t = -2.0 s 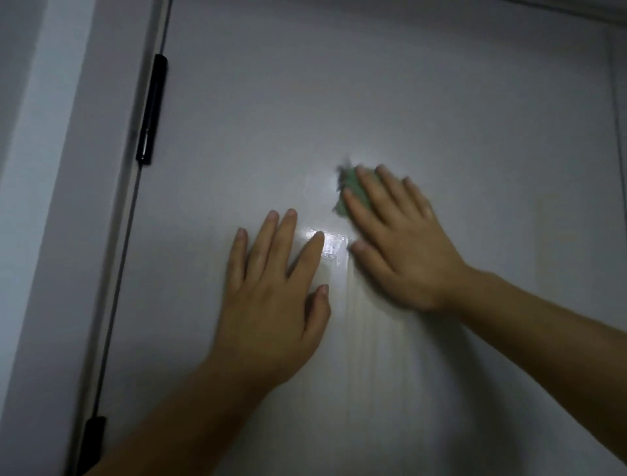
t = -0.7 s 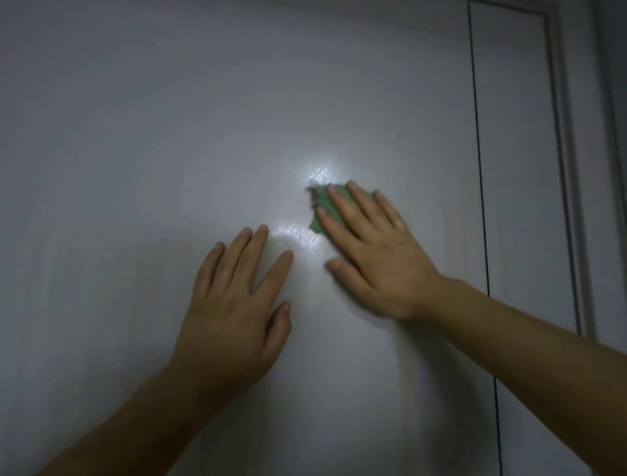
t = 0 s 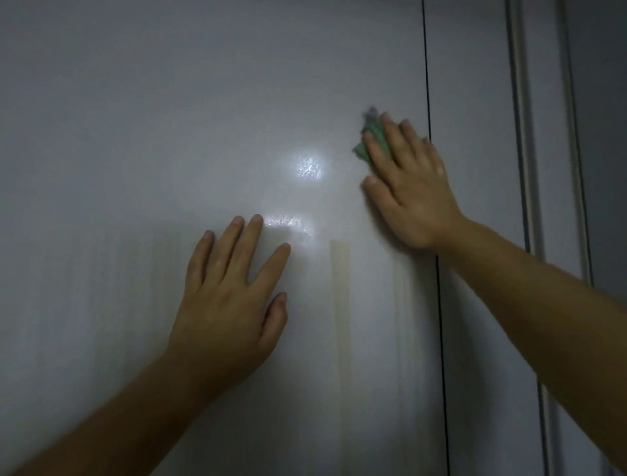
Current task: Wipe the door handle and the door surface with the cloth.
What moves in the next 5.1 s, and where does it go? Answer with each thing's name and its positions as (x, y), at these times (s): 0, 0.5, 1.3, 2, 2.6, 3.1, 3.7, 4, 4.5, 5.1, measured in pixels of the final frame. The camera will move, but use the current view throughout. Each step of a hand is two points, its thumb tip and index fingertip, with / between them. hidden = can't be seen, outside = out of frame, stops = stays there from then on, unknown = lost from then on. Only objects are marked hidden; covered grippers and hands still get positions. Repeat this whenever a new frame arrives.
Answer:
small green cloth: (376, 138) (434, 142) (502, 181) (426, 306) (447, 238) (409, 218) (316, 280) (345, 210) (263, 234) (152, 303)
left hand: (278, 290)/(277, 245) (348, 293)/(347, 247) (398, 300)/(393, 258) (375, 313)/(366, 266) (342, 318)/(327, 267) (310, 323)/(300, 272) (270, 331)/(263, 275) (217, 336)/(211, 282) (191, 345)/(192, 287) (81, 357)/(81, 295)
right hand: (366, 176)/(368, 131) (421, 177)/(429, 133) (484, 203)/(495, 169) (412, 356)/(411, 302) (430, 274)/(439, 227) (387, 259)/(401, 212) (309, 335)/(304, 277) (320, 254)/(340, 202) (249, 286)/(259, 228) (150, 366)/(140, 306)

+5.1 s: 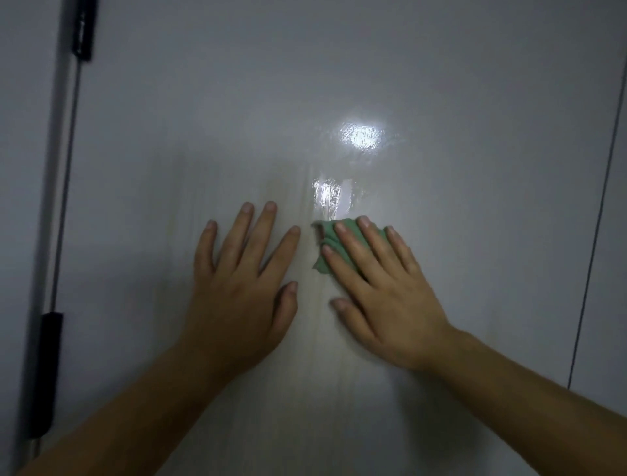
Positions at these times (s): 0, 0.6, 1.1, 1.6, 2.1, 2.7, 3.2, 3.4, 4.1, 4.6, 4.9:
small green cloth: (341, 243) (328, 173) (290, 155) (243, 114) (198, 120) (120, 214) (121, 284) (167, 196) (275, 282) (183, 304) (157, 356)
left hand: (288, 278)/(285, 226) (237, 281)/(230, 225) (200, 298)/(194, 239) (186, 332)/(189, 272) (172, 363)/(181, 303) (162, 387)/(169, 325) (163, 410)/(166, 348) (159, 420)/(162, 358) (182, 405)/(179, 346) (146, 440)/(140, 380) (145, 454)/(138, 392)
right hand: (337, 296)/(330, 244) (322, 220)/(323, 166) (285, 204)/(286, 148) (238, 166)/(242, 109) (188, 173)/(192, 115) (134, 264)/(118, 215) (131, 336)/(112, 288) (172, 246)/(170, 194) (278, 329)/(273, 276) (180, 361)/(173, 305) (168, 404)/(141, 356)

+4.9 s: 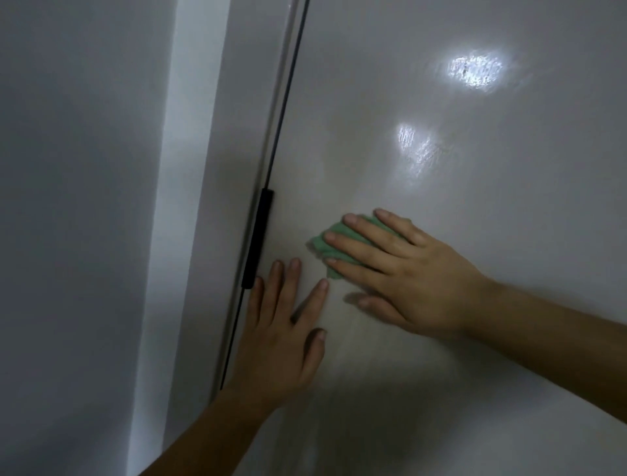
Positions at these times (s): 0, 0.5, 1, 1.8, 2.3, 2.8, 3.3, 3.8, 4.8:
small green cloth: (348, 244) (451, 229) (582, 274) outside outside outside outside outside outside
left hand: (319, 324)/(319, 274) (330, 316)/(327, 265) (416, 325)/(428, 276) (560, 351)/(579, 301) (626, 357)/outside outside outside outside (504, 434)/(524, 381)
right hand: (357, 286)/(333, 242) (425, 270)/(442, 222) (524, 297)/(574, 264) outside outside outside outside outside (598, 402)/(624, 363)

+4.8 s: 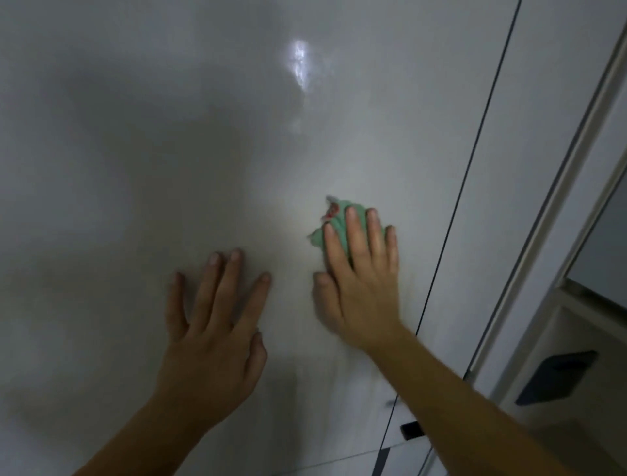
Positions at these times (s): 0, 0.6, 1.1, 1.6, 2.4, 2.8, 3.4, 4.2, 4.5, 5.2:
small green cloth: (341, 225) (363, 116) (280, 134) (318, 208) (410, 271) (456, 282) (410, 315) (190, 242) (138, 280) (22, 376)
left hand: (251, 328)/(255, 269) (252, 330)/(261, 273) (234, 333)/(232, 287) (219, 381)/(212, 335) (282, 383)/(280, 338) (285, 381)/(284, 337) (288, 380)/(287, 338) (144, 405)/(125, 357) (136, 415)/(117, 371) (41, 436)/outside
right hand: (322, 264)/(332, 217) (336, 162)/(363, 103) (273, 186)/(273, 119) (298, 248)/(312, 185) (380, 290)/(413, 251) (424, 295)/(461, 264) (377, 333)/(414, 297) (180, 279)/(187, 216) (151, 315)/(130, 254) (63, 403)/(5, 361)

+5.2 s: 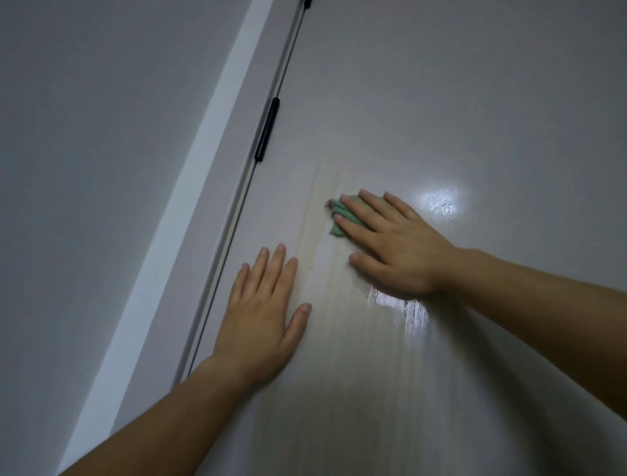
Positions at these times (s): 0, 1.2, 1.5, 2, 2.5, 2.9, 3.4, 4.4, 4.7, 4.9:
small green cloth: (348, 214) (271, 164) (284, 168) (287, 237) (257, 231) (290, 241) (366, 212) (450, 312) (530, 268) (533, 300)
left hand: (306, 301)/(294, 254) (295, 309)/(284, 258) (291, 311)/(281, 261) (267, 348)/(258, 294) (266, 348)/(257, 296) (266, 351)/(257, 297) (268, 348)/(258, 298) (399, 404)/(390, 343) (453, 409)/(444, 349) (484, 418)/(474, 353)
right hand: (352, 254)/(336, 210) (268, 191)/(263, 159) (286, 192)/(279, 161) (293, 272)/(279, 229) (263, 254)/(249, 220) (302, 271)/(288, 234) (364, 249)/(361, 207) (459, 367)/(439, 311) (521, 319)/(520, 263) (545, 347)/(525, 290)

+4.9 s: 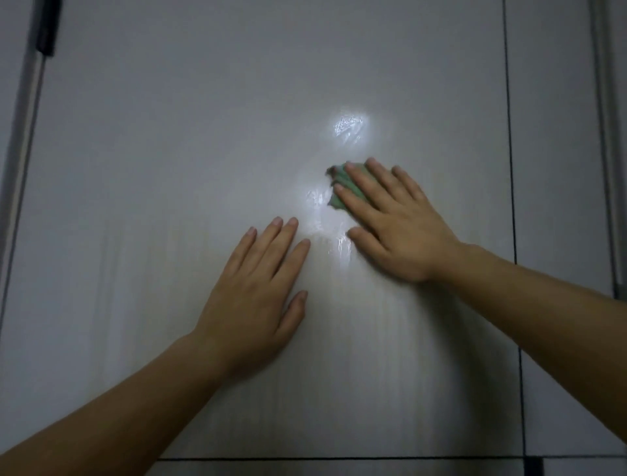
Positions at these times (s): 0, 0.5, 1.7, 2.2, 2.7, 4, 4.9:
small green cloth: (348, 185) (444, 143) (565, 202) (588, 221) (489, 243) (461, 353) (402, 219)
left hand: (301, 289)/(300, 240) (334, 285)/(330, 241) (406, 311)/(400, 264) (406, 310)/(401, 263) (397, 312)/(400, 263) (411, 345)/(412, 293) (298, 330)/(296, 277)
right hand: (355, 224)/(344, 179) (426, 176)/(438, 135) (514, 198)/(567, 199) (535, 202)/(590, 219) (448, 265)/(486, 230) (440, 392)/(456, 342) (386, 264)/(398, 214)

